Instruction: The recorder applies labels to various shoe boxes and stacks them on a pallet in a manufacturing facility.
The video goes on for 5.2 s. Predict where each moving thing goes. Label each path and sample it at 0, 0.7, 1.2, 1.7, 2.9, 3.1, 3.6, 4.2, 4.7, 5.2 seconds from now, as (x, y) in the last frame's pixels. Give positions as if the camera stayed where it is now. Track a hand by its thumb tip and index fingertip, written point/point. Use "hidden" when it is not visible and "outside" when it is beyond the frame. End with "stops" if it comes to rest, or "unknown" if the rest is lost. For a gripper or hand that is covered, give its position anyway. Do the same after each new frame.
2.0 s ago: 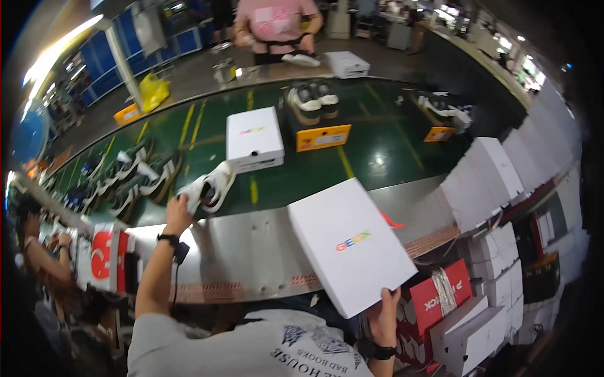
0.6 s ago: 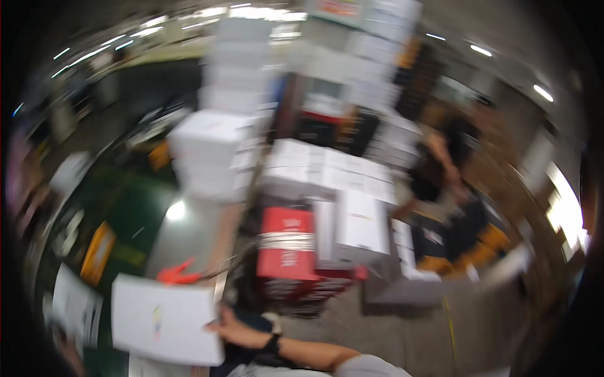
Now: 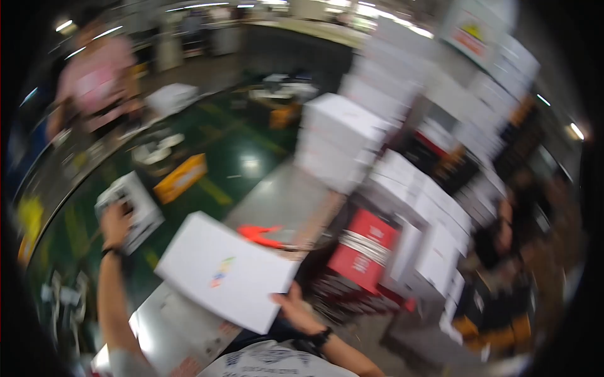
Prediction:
white GEOX shoe box: (227, 271) (227, 269) (228, 269) (229, 270) (309, 236) (334, 232) (325, 238) (322, 234) (321, 236) (317, 235)
pair of small white sneakers: (115, 203) (145, 167) stops
red-handled scissors: (262, 236) (262, 236) (256, 230) (320, 254) (364, 299) (338, 305) (347, 270) (324, 276) (372, 299) (354, 261)
left hand: (127, 214)/(123, 206) (151, 229)/(156, 232) (152, 277)/(166, 270) (156, 260)/(178, 262) (253, 235)/(246, 223) (296, 239)/(276, 215) (287, 241)/(269, 219) (281, 238)/(264, 220) (276, 236)/(263, 223) (280, 240)/(264, 224)
right hand: (272, 295)/(286, 279) (267, 286)/(274, 275) (258, 242)/(259, 222) (319, 267)/(316, 258) (352, 300)/(352, 300) (329, 308)/(323, 310) (341, 272)/(331, 288) (315, 282)/(313, 295) (363, 297)/(354, 314) (344, 260)/(338, 278)

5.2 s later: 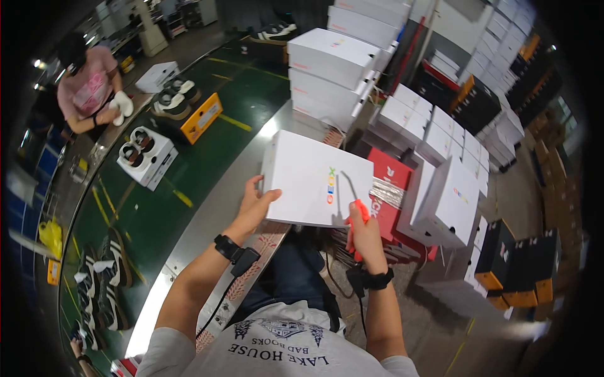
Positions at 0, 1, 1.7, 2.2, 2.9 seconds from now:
white GEOX shoe box: (316, 181) (308, 182) (304, 194) (282, 146) (283, 151)
red-handled scissors: (360, 207) (334, 234) (323, 211) (287, 224) (244, 186)
left hand: (278, 191)/(261, 176) (305, 198)/(274, 181) (299, 198)/(269, 182) (253, 132)/(260, 137) (167, 272)/(171, 268)
right hand: (350, 206)/(346, 228) (322, 244)/(345, 244) (311, 227)/(349, 225) (274, 238)/(293, 229) (260, 215)/(249, 195)

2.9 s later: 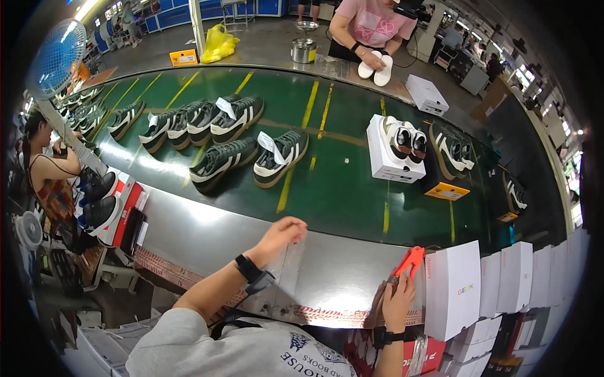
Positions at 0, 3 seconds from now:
red-handled scissors: (410, 263) (436, 281)
left hand: (301, 227)/(306, 228) (414, 326)/(425, 278)

